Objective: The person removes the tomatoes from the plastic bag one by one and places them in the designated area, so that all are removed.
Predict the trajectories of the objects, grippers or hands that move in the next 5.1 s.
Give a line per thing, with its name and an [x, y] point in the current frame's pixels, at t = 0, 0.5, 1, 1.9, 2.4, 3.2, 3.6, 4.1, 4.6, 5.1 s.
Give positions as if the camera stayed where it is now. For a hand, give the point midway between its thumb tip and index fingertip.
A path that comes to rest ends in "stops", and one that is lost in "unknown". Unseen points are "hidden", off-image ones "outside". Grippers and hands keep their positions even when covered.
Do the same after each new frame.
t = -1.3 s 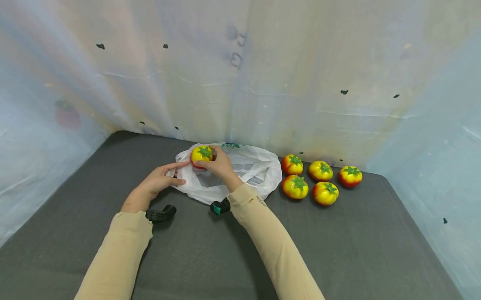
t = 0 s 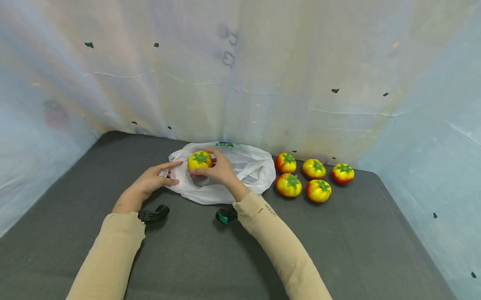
yellow-red tomato: [199, 163] [210, 166] [218, 167] [236, 164] [247, 163] [264, 165] [273, 166] [287, 166] [299, 168] [315, 167]
right hand: [195, 160] [205, 163] [214, 165] [233, 163] [245, 161] [261, 163] [271, 164] [285, 164] [298, 165] [314, 164]

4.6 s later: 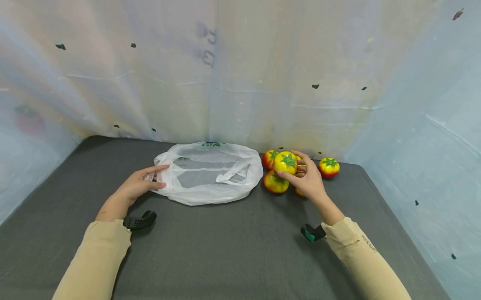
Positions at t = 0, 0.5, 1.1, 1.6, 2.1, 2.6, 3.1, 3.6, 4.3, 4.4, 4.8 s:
yellow-red tomato: [285, 164] [300, 162] [311, 163] [319, 164] [326, 167] [331, 173] [331, 179] [331, 185] stops
right hand: [283, 162] [299, 160] [310, 159] [319, 161] [328, 163] [334, 169] [334, 176] [334, 181] [336, 180] [337, 180] [338, 176]

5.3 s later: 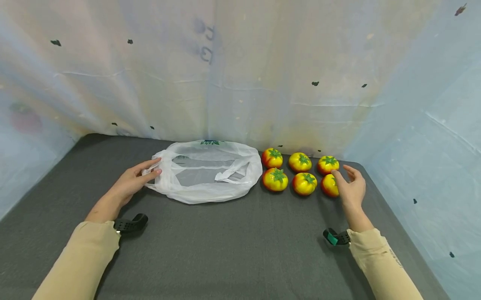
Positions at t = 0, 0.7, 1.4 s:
right hand: [339, 168] [320, 164] [298, 166]

